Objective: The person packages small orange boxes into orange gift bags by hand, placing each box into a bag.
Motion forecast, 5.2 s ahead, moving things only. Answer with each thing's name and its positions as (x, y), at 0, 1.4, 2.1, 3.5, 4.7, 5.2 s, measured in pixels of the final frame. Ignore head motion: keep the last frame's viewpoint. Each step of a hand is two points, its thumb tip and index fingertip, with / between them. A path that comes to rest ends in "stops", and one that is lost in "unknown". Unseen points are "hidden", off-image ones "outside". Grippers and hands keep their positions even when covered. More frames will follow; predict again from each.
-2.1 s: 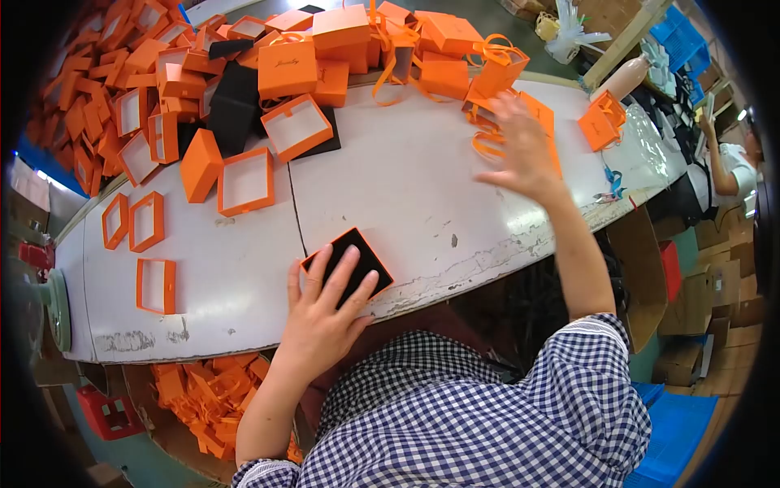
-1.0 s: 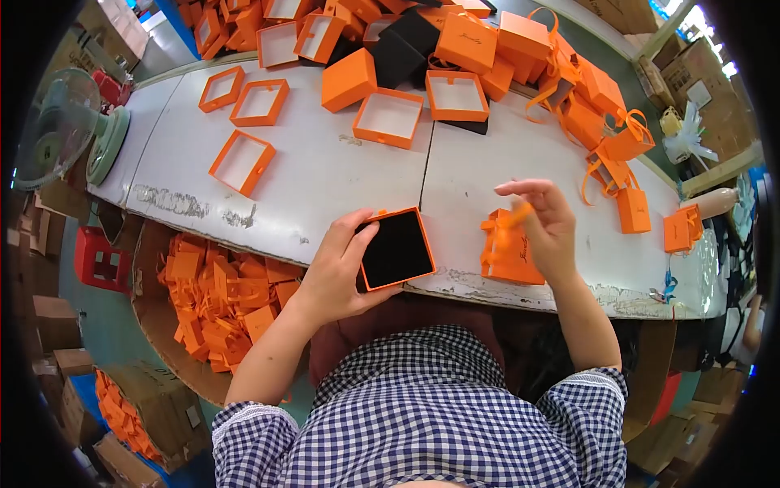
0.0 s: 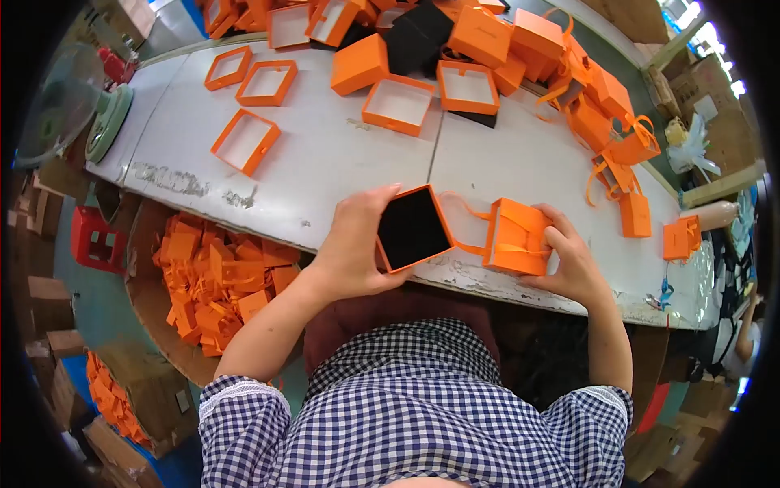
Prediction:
orange box tray: (246, 142) (259, 138) (432, 247) (393, 227) hidden hidden
black foam insert: (477, 116) (479, 112) (437, 242) (388, 226) hidden hidden
orange gift bag sleeve with ribbon handles: (635, 215) (635, 215) (635, 215) (528, 239) (445, 271) hidden
orange box tray: (468, 88) (468, 82) (467, 106) stops
left hand: (406, 268)/(396, 187) (267, 167)/(224, 122) (419, 286)/(410, 172) (390, 259)/(381, 198) (444, 336)/(439, 215) (400, 224)/(365, 124)
right hand: (523, 281)/(548, 249) (480, 126)/(492, 109) (461, 210)/(470, 225) (488, 214)/(491, 200) (442, 320)/(466, 285) (422, 71)/(440, 44)

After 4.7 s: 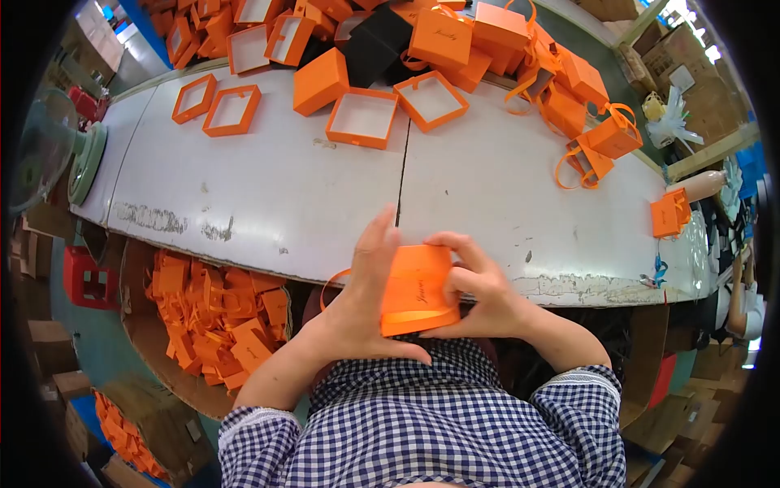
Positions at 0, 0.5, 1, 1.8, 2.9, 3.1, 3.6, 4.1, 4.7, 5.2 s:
orange box tray: (363, 117) (363, 117) (373, 188) (380, 240) (403, 232) (387, 234) (369, 244) (365, 241) (410, 286) hidden
black foam insert: (367, 60) (367, 60) (371, 74) (376, 242) (396, 230) (382, 234) (370, 242) (367, 240) (410, 285) hidden
orange gift bag sleeve with ribbon handles: (613, 135) (613, 135) (613, 135) (613, 135) (545, 198) (491, 236) (493, 242) (497, 243) (486, 275) (289, 301)
left hand: (430, 349)/(407, 233) (374, 243)/(326, 146) (361, 231)/(348, 174) (362, 282)/(346, 197) (381, 276)/(396, 241) (374, 277)/(389, 247) (367, 279)/(342, 242) (368, 280)/(344, 230) (401, 331)/(401, 244) (301, 358)/(256, 243)
right hand: (427, 333)/(447, 296) (382, 80)/(399, 50) (378, 81)/(403, 65) (421, 275)/(411, 266) (533, 222)/(546, 150) (477, 267)/(483, 192) (465, 213)/(472, 198) (492, 206)/(496, 194) (506, 318)/(535, 276) (409, 299)/(397, 213)

